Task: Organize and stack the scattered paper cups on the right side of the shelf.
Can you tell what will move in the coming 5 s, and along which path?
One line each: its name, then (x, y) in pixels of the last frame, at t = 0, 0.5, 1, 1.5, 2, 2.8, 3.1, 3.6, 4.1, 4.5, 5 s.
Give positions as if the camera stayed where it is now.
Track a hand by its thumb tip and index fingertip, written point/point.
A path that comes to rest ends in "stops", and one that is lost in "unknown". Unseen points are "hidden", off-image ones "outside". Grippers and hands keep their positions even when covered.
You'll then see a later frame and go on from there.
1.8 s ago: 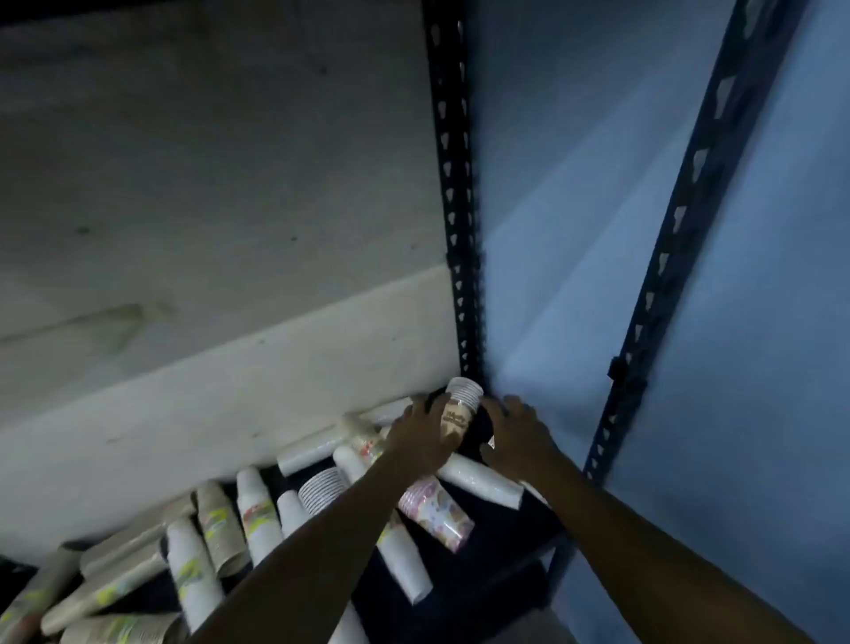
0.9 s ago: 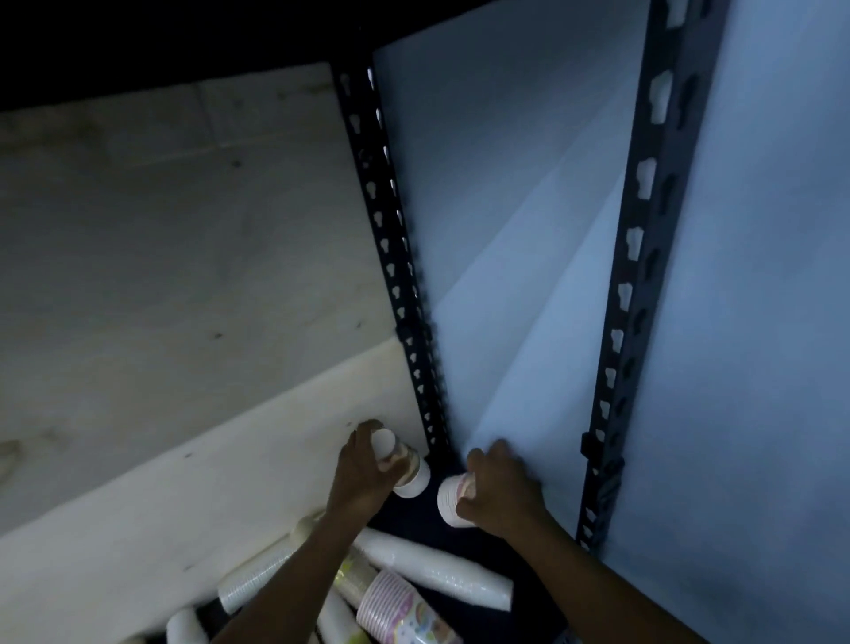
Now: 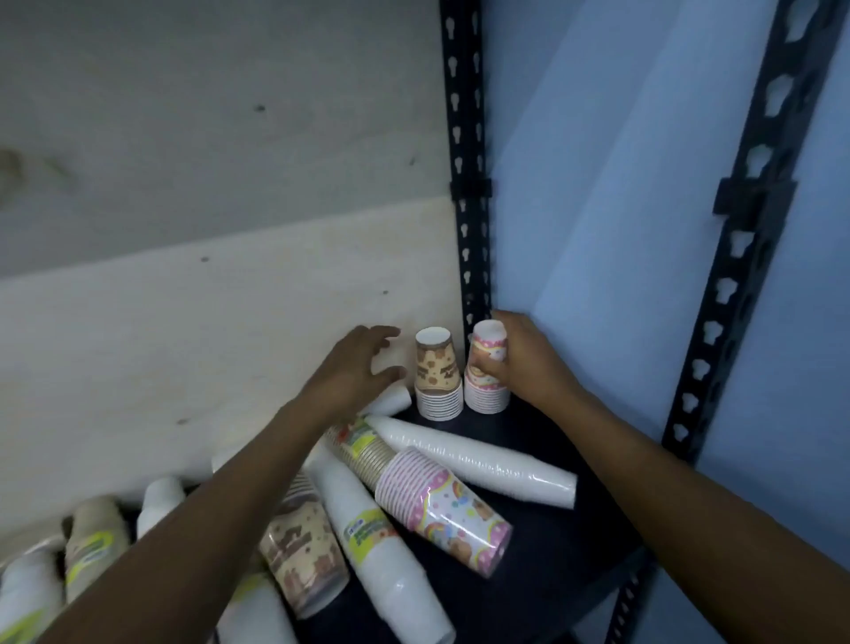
pink patterned cup stack: (487, 367) (500, 390) stops
tall wide white cup stack: (478, 462) (478, 462) (478, 462) (477, 463) (499, 392) (539, 363) (538, 362) (548, 360) stops
short beige cup stack: (361, 449) (361, 449) (361, 449) (355, 440) (388, 393) (404, 400) (402, 400) (403, 420) stops
left hand: (401, 371)/(397, 331) (345, 408)/(355, 387) (323, 445)/(339, 384) (349, 400)/(317, 383) (386, 358)/(362, 334) (414, 379)/(392, 343) (413, 380)/(384, 343) (348, 397)/(310, 365) (323, 483)/(305, 440) (229, 547)/(302, 499) (250, 534)/(339, 494)
right hand: (471, 360)/(485, 319) (492, 358)/(505, 314) (536, 495)/(518, 417) (547, 505)/(532, 462) (535, 354)/(541, 327) (520, 273)/(536, 248) (520, 279)/(540, 256) (530, 288)/(567, 228) (499, 443)/(490, 380) (457, 541)/(444, 445) (462, 570)/(442, 469)

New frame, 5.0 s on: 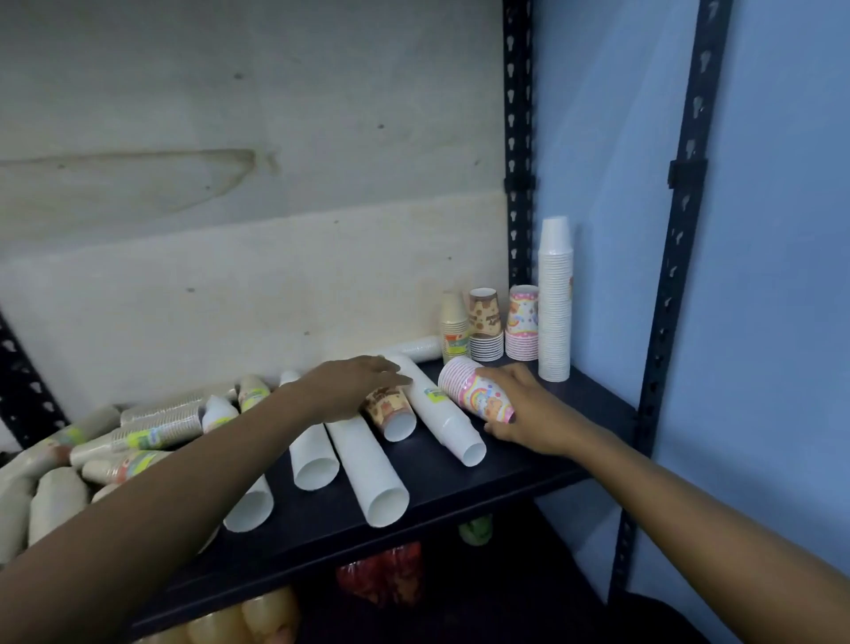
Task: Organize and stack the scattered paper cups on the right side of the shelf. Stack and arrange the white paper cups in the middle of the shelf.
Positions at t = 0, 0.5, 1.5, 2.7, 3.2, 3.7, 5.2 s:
brown patterned cup stack: (389, 410) (386, 376) (500, 340) stops
large pink rainbow cup stack: (477, 390) (491, 372) (564, 366) (549, 373) stops
slim white cup stack: (409, 351) (409, 351) (409, 351) (409, 351) (409, 351) (409, 351) (306, 269)
white cup stack with label: (437, 409) (437, 409) (437, 409) (437, 409) (437, 409) (437, 409) (361, 262)
left hand: (351, 392)/(408, 378) (372, 388)/(395, 357) (506, 351)/(490, 327) (458, 318)/(449, 309) (365, 323)/(349, 309) (367, 362)/(373, 339) (343, 316)/(322, 290)
right hand: (487, 429)/(480, 367) (504, 400)/(498, 353) (553, 350)/(570, 319) (543, 346)/(563, 299) (460, 328)/(460, 295) (461, 367)/(408, 364) (378, 277)/(392, 262)

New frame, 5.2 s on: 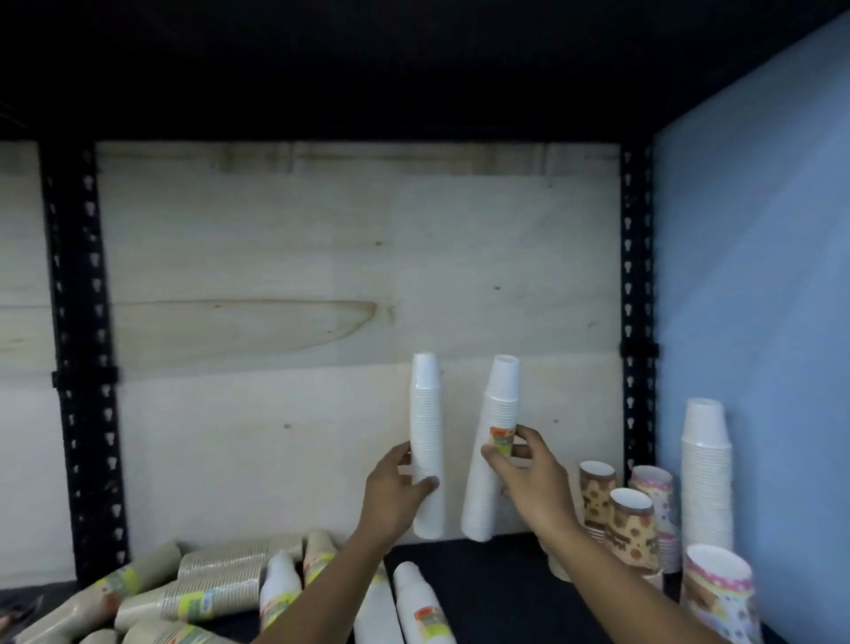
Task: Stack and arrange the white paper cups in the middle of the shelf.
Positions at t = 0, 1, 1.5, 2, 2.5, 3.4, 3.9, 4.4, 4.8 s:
slim white cup stack: (426, 445) (446, 480) (441, 474) stops
white cup stack with label: (491, 447) (474, 473) (474, 481) stops
white cup stack with label: (376, 611) (376, 611) (376, 611) (376, 611) outside (354, 499) (382, 469) (391, 475) (386, 476)
white cup stack with label: (421, 605) (421, 605) (421, 605) (421, 605) outside (470, 578) (445, 494) (425, 502) (423, 504)
left hand: (437, 479)/(416, 443) (440, 515)/(431, 478) (392, 518)/(378, 499) (390, 583)/(371, 554) (408, 610)/(374, 581) (372, 527)/(346, 477) (395, 510)/(368, 462) (414, 514)/(380, 470) (409, 517)/(373, 471)
right hand: (486, 445)/(501, 427) (465, 492)/(482, 470) (467, 510)/(498, 478) (439, 608)/(456, 588) outside/(445, 636) (452, 530)/(464, 494) (439, 498)/(450, 462) (415, 516)/(435, 471) (413, 517)/(438, 492)

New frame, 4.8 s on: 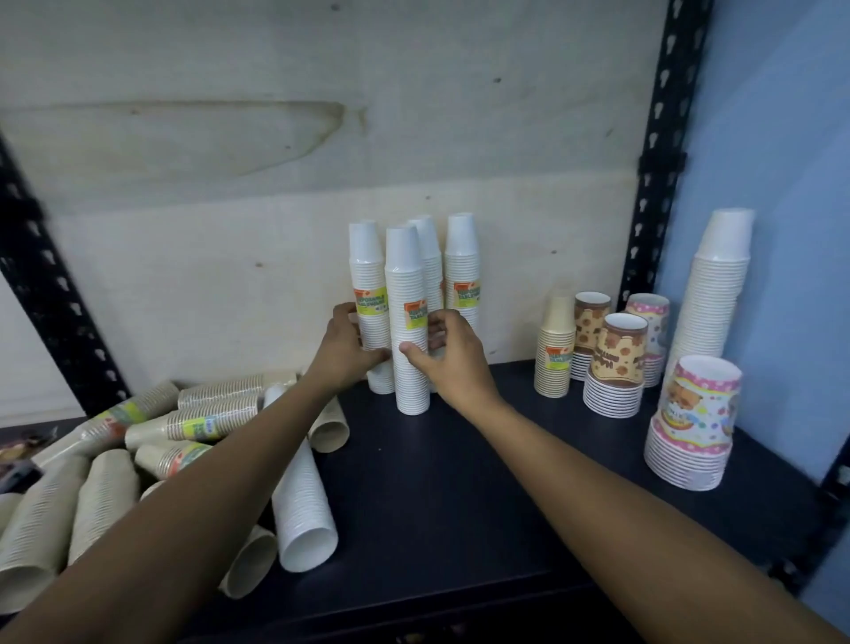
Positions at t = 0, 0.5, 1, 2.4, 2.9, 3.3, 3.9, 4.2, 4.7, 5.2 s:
white cup stack with label: (299, 491) (299, 491) (299, 491) (293, 481) (356, 353) (437, 329) (457, 340) (450, 334) (445, 332) (443, 330)
beige cup stack with label: (173, 459) (173, 459) (173, 459) (188, 468) (240, 403) (334, 361) (357, 374) (359, 373) (357, 374) (337, 376)
left hand: (400, 349)/(361, 309) (339, 347)/(303, 299) (291, 404)/(269, 389) (148, 473)/(184, 429) (218, 370)/(216, 329) (336, 345)/(315, 303) (364, 354)/(344, 319) (361, 355)/(343, 318) (362, 356)/(337, 321) (275, 367)/(263, 352)
right hand: (402, 347)/(427, 324) (407, 349)/(434, 329) (338, 374)/(354, 368) (267, 482)/(306, 462) (352, 393)/(370, 345) (429, 373)/(452, 325) (451, 381)/(472, 341) (442, 386)/(467, 340) (436, 387)/(462, 343) (437, 359)/(447, 328)

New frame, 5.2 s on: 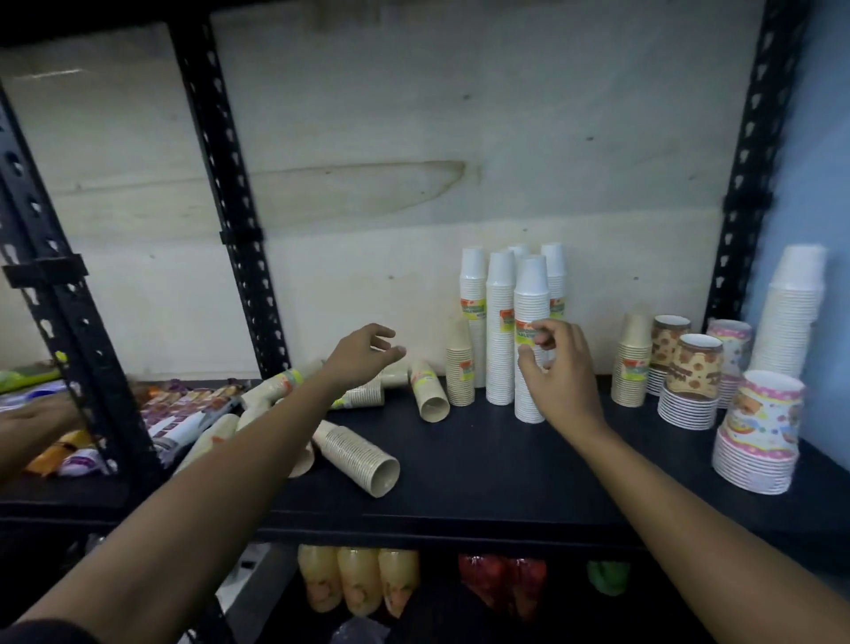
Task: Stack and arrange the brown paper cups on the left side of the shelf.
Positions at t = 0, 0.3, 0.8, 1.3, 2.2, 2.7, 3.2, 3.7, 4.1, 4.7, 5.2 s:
beige cup stack with label: (429, 392) (429, 392) (429, 392) (417, 369) (468, 357) (476, 374) stops
beige ribbed cup stack: (389, 378) (389, 378) (389, 378) (360, 369) (406, 323) (430, 335) (422, 333) stops
beige cup stack with label: (356, 396) (356, 396) (356, 396) (356, 396) (356, 396) (356, 396) (356, 396) (356, 396) (356, 396) (334, 395) (342, 388)
left hand: (405, 347)/(395, 337) (342, 381)/(335, 368) (376, 365)/(372, 350) (399, 379)/(395, 360) (425, 325)/(417, 312) (439, 331)/(431, 318) (436, 328)/(420, 315) (365, 346)/(357, 342) (325, 386)/(320, 369) (326, 407)/(328, 376) (324, 396)/(333, 371)
right hand: (525, 350)/(535, 328) (447, 359)/(451, 343) (397, 389)/(408, 359) (408, 396)/(415, 371) (458, 392)/(477, 338) (464, 404)/(487, 355) (461, 403)/(492, 355) (441, 377)/(462, 333) (371, 408)/(391, 376) (327, 450)/(356, 434) (350, 445)/(369, 437)

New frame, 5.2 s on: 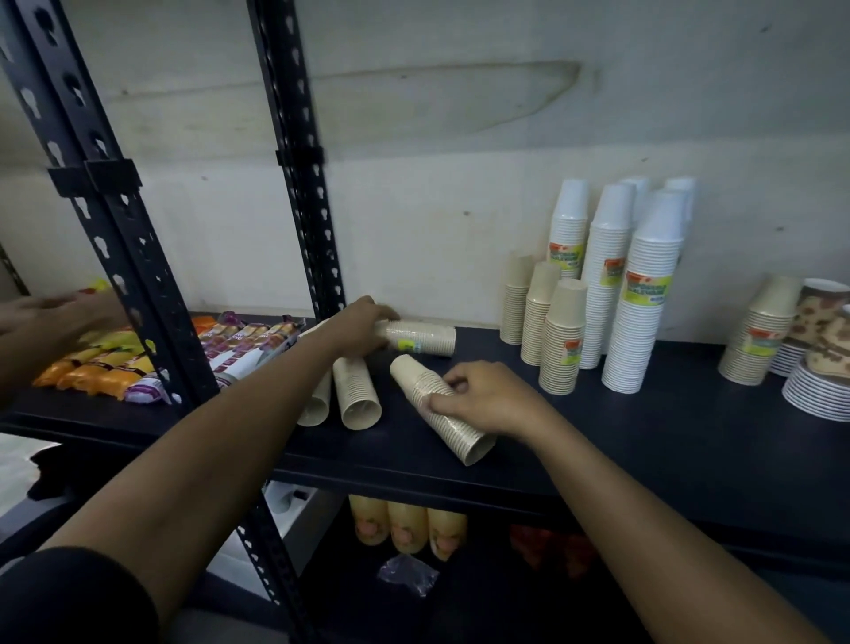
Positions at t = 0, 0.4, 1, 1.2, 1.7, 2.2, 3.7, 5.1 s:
beige cup stack with label: (414, 337) (471, 303) (527, 332) (529, 340) (527, 339) stops
beige ribbed cup stack: (441, 409) (592, 354) (631, 361) (631, 366) (631, 368) (650, 375) stops
beige ribbed cup stack: (355, 392) (355, 392) (355, 392) (355, 392) (355, 392) (355, 392) (414, 347) (613, 398)
beige ribbed cup stack: (313, 400) (313, 400) (313, 400) (313, 400) (313, 400) (313, 400) (332, 373) (499, 355)
left hand: (387, 343)/(396, 316) (458, 303)/(452, 247) (525, 323)/(506, 276) (531, 332)/(512, 284) (534, 337)/(507, 286) (440, 313)/(415, 274) (346, 359)/(337, 332) (502, 382)/(478, 329)
right hand: (426, 402)/(443, 393) (575, 362)/(595, 324) (611, 374)/(646, 335) (613, 380)/(644, 343) (610, 394)/(647, 350) (606, 324)/(635, 283) (415, 373)/(422, 353) (586, 438)/(619, 385)

